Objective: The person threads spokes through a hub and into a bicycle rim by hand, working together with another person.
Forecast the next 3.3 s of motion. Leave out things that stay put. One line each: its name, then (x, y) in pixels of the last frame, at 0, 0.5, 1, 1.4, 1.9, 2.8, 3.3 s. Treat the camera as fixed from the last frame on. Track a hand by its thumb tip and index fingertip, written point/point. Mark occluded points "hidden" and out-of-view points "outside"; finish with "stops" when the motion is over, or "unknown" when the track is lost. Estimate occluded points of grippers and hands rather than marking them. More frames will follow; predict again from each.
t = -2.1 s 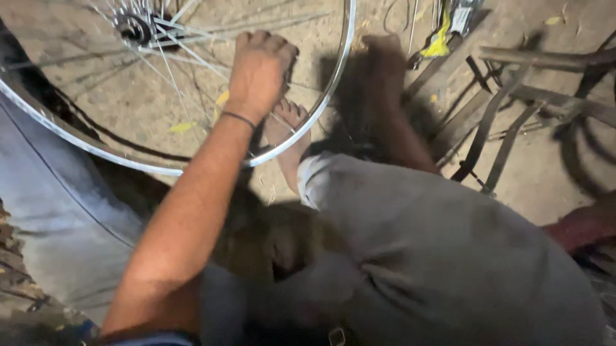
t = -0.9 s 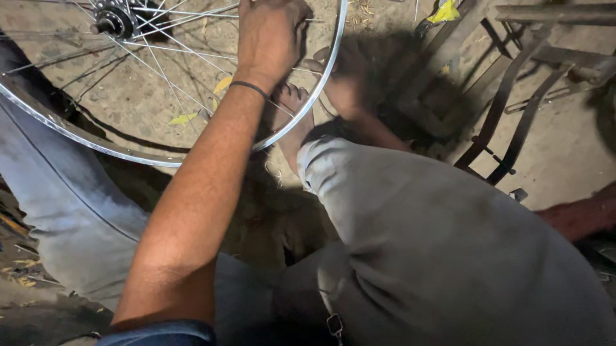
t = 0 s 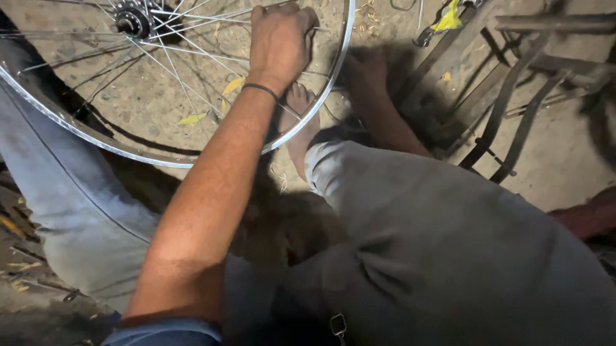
silver spoked bicycle wheel: (142, 24) (140, 9) (149, 17) (147, 16) (149, 17) (139, 15) (141, 14)
left hand: (309, 28)/(312, 27) (314, 35)/(326, 33) (318, 42)/(330, 37) (320, 44)/(330, 38) (321, 44)/(331, 40) (328, 51)/(326, 32) (328, 52)/(326, 30)
right hand: (342, 57)/(339, 61) (337, 63)/(336, 64) (342, 47)/(340, 42) (341, 50)/(337, 48) (339, 49)/(338, 50) (335, 51)/(337, 44) (335, 47)/(335, 42)

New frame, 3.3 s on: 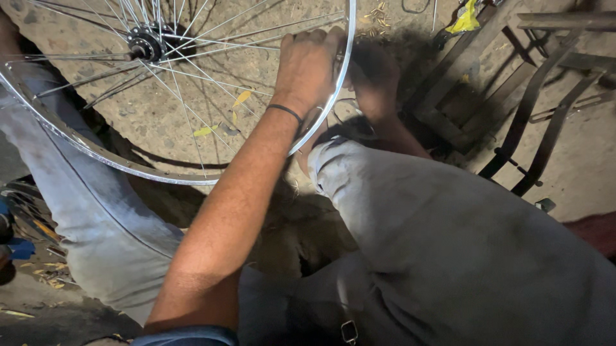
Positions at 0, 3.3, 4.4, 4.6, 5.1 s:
silver spoked bicycle wheel: (156, 43) (159, 50) (166, 46) (168, 50) (162, 51)
left hand: (340, 64)/(337, 42) (338, 11)/(335, 16) (349, 13)/(347, 11) (346, 10)/(346, 9) (339, 10)/(338, 8)

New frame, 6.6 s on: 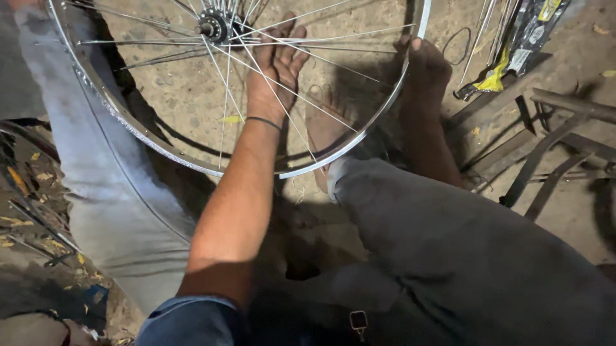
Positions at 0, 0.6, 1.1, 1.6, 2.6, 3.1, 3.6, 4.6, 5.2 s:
silver spoked bicycle wheel: (221, 27) (226, 22) (219, 22) (238, 55) (219, 28) stops
left hand: (266, 34)/(277, 23) (274, 76)/(268, 67) (272, 81)/(276, 67) (286, 106)/(282, 106) (247, 49)/(257, 39) (239, 34)/(259, 50) (243, 39)/(257, 59) (245, 41)/(254, 51) (246, 39)/(260, 62)
right hand: (419, 43)/(402, 45) (421, 35)/(402, 39) (421, 32)/(403, 37) (414, 40)/(397, 48) (406, 13)/(401, 26) (408, 33)/(428, 13) outside/(243, 1) outside outside

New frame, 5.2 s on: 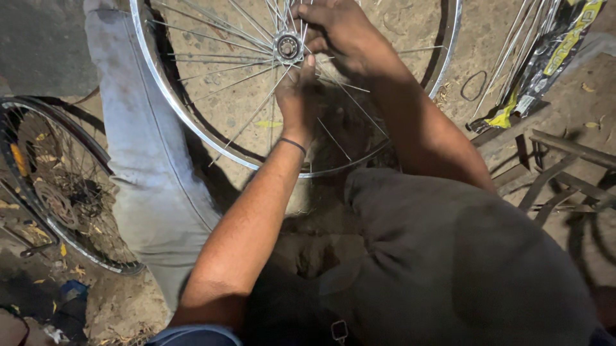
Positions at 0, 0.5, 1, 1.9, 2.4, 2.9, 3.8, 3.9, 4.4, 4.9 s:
silver spoked bicycle wheel: (288, 46) (288, 45) (285, 47) (294, 49) (292, 51) (294, 45) (299, 53) (303, 58) (294, 45) (290, 48)
left hand: (310, 59)/(315, 81) (309, 60)/(315, 80) (309, 60)/(313, 83) (323, 86)/(316, 62) (323, 81)/(315, 70) (316, 60)/(318, 88) (377, 73)/(365, 58) (385, 69)/(376, 36) (379, 60)/(365, 36) (412, 26)/(414, 13)
right hand: (304, 7)/(297, 14) outside outside outside/(313, 3) unknown

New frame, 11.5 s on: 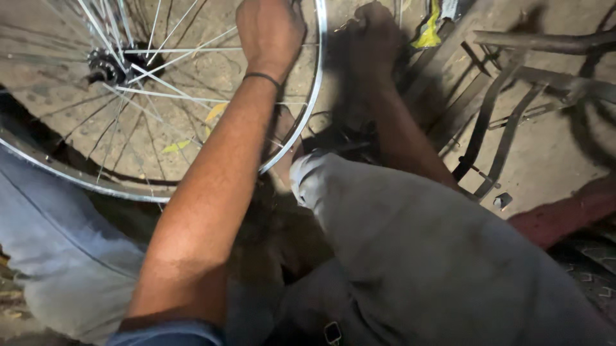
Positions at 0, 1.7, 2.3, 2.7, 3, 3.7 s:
silver spoked bicycle wheel: (116, 65) (118, 72) (146, 20) (147, 29) (170, 32) (143, 52)
left hand: outside/(289, 7) (284, 1)/(279, 9) outside outside outside outside
right hand: (357, 24)/(363, 18) outside outside outside outside outside

